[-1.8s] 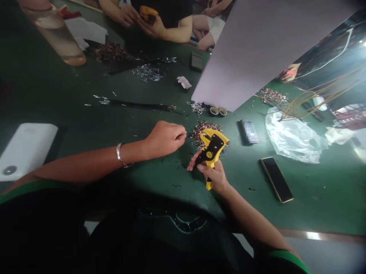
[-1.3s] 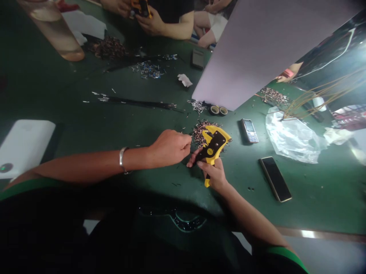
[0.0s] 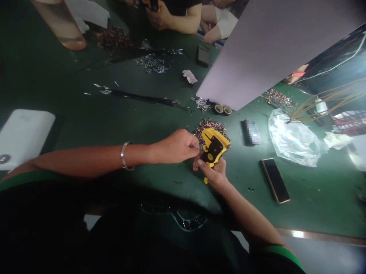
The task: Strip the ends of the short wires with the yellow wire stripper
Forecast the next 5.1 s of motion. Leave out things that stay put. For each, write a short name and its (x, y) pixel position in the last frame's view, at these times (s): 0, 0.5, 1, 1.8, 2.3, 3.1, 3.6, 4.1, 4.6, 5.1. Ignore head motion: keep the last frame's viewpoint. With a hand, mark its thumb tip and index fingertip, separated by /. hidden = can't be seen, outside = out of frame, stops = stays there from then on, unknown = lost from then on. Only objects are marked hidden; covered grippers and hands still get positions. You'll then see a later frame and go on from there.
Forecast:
yellow and black wire stripper: (213, 149) (210, 150) (212, 144) (213, 151) (211, 150) (209, 144) (211, 142) (220, 143) (216, 145) (211, 143)
short black wires: (200, 149) (199, 150) (194, 141) (193, 133) (193, 133) (190, 125) (193, 126) (194, 126) (193, 130) (195, 139)
left hand: (194, 150)/(194, 158) (193, 151)/(193, 159) (193, 140)/(190, 150) (190, 134)/(190, 139) (189, 133)/(190, 138) (189, 125)/(187, 127) (188, 125)/(187, 127) (189, 125)/(188, 129) (188, 129)/(190, 135) (189, 139)/(190, 146)
right hand: (197, 160)/(197, 160) (196, 160)/(198, 163) (199, 159)/(201, 157) (203, 170)/(199, 162) (198, 165)/(198, 161) (196, 159)/(198, 158) (196, 155)/(200, 155) (204, 161)/(204, 154) (203, 167)/(199, 151) (199, 165)/(198, 151)

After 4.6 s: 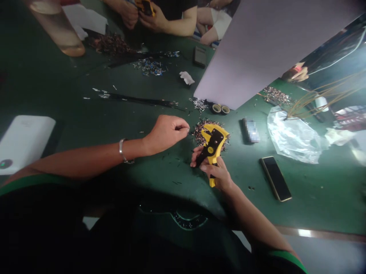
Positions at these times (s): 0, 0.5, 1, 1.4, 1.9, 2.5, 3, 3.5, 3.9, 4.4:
yellow and black wire stripper: (213, 144) (208, 143) (210, 143) (209, 145) (207, 144) (207, 141) (204, 138) (203, 137) (212, 142) (210, 147)
short black wires: (190, 130) (192, 139) (196, 147) (196, 147) (196, 147) (195, 142) (192, 136) (190, 134) (188, 127) (188, 130)
left hand: (185, 129)/(187, 135) (186, 139)/(187, 146) (189, 146)/(190, 155) (189, 146)/(190, 155) (189, 147)/(190, 156) (188, 142)/(193, 147) (189, 138)/(191, 141) (186, 132)/(188, 133) (185, 124)/(185, 126) (186, 130)/(186, 131)
right hand: (200, 167)/(197, 151) (197, 165)/(195, 151) (198, 164)/(195, 152) (195, 161)/(195, 154) (194, 158)/(194, 156) (193, 155)/(195, 154) (192, 154)/(194, 152) (191, 154)/(194, 151) (202, 166)/(197, 153) (202, 171)/(195, 157)

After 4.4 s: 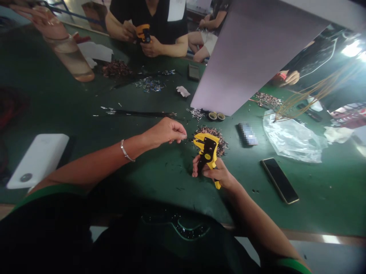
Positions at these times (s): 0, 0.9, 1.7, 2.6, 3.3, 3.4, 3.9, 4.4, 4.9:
yellow and black wire stripper: (208, 151) (205, 154) (199, 151) (204, 146) (206, 151) (206, 151) (205, 152) (203, 152) (198, 149)
short black wires: (187, 138) (187, 138) (183, 135) (182, 129) (186, 132) stops
left hand: (185, 138)/(185, 139) (184, 138)/(185, 139) (180, 135)/(181, 136) (178, 130)/(179, 131) (182, 131)/(183, 133) (183, 132)/(183, 134) (183, 135)/(184, 137) (183, 134)/(184, 136) (181, 132)/(183, 134)
right hand: (203, 175)/(195, 162) (197, 171)/(193, 163) (190, 165)/(192, 164) (194, 162)/(195, 160) (197, 170)/(195, 161) (197, 171)/(194, 162) (196, 170)/(194, 166) (193, 170)/(193, 166) (189, 165)/(191, 164)

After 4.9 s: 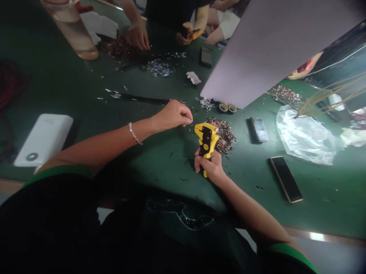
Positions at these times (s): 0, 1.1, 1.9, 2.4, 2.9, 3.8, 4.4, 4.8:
yellow and black wire stripper: (206, 141) (223, 142) (241, 138) (231, 138) (250, 132) (221, 143) (220, 148) (218, 147)
short black wires: (193, 123) (195, 120) (205, 144) (207, 149) (204, 144) (200, 135) (200, 132) (201, 132)
left hand: (190, 122)/(191, 124) (190, 119)/(190, 121) (200, 141)/(199, 149) (201, 147)/(197, 154) (201, 140)/(200, 146) (193, 134)/(194, 140) (193, 129)/(194, 136) (195, 131)/(197, 136)
right hand: (196, 157)/(198, 155) (206, 156)/(206, 150) (216, 151)/(219, 143) (211, 152)/(214, 147) (226, 143)/(231, 138) (206, 164)/(204, 146) (203, 173)/(204, 147) (203, 173)/(202, 147)

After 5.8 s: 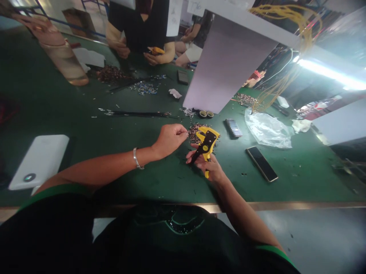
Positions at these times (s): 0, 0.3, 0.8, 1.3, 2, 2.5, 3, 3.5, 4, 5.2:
short black wires: (189, 134) (188, 134) (189, 135) (188, 135) (187, 138) (191, 145) stops
left hand: (185, 134)/(186, 137) (186, 134)/(187, 137) (186, 134)/(186, 138) (183, 135)/(185, 138) (183, 138)/(184, 142) (187, 143)/(187, 148) (185, 143)/(187, 147) (186, 143)/(187, 147) (187, 145)/(188, 150) (188, 146)/(189, 152)
right hand: (198, 167)/(192, 146) (198, 166)/(193, 146) (198, 166)/(192, 146) (197, 165)/(192, 146) (197, 164)/(194, 146) (197, 164)/(193, 146) (196, 164)/(192, 146) (194, 163)/(191, 146) (193, 163)/(191, 148) (193, 163)/(190, 156)

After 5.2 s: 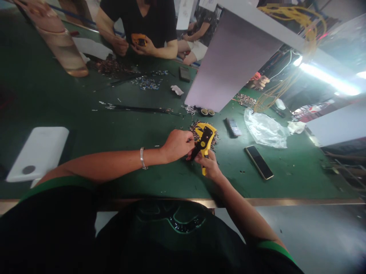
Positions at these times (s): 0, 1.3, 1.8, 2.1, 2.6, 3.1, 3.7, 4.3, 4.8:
yellow and black wire stripper: (205, 140) (198, 138) (198, 136) (197, 136) (196, 136) (196, 136) (202, 136) (209, 135) (200, 133)
short black wires: (195, 143) (192, 138) (191, 135) (190, 134) (190, 134) (189, 131) (188, 131) (185, 130) (184, 128)
left hand: (192, 142)/(192, 148) (188, 139)/(189, 145) (187, 138)/(189, 142) (187, 136)/(189, 140) (187, 135)/(190, 139) (186, 133)/(189, 136) (183, 133)/(188, 133) (182, 130)/(184, 131) (182, 130)/(182, 130)
right hand: (196, 160)/(193, 152) (189, 154)/(191, 149) (188, 150)/(190, 149) (187, 150)/(190, 148) (187, 150)/(190, 148) (187, 150)/(190, 147) (190, 150)/(193, 146) (196, 147)/(199, 139) (193, 146)/(193, 138)

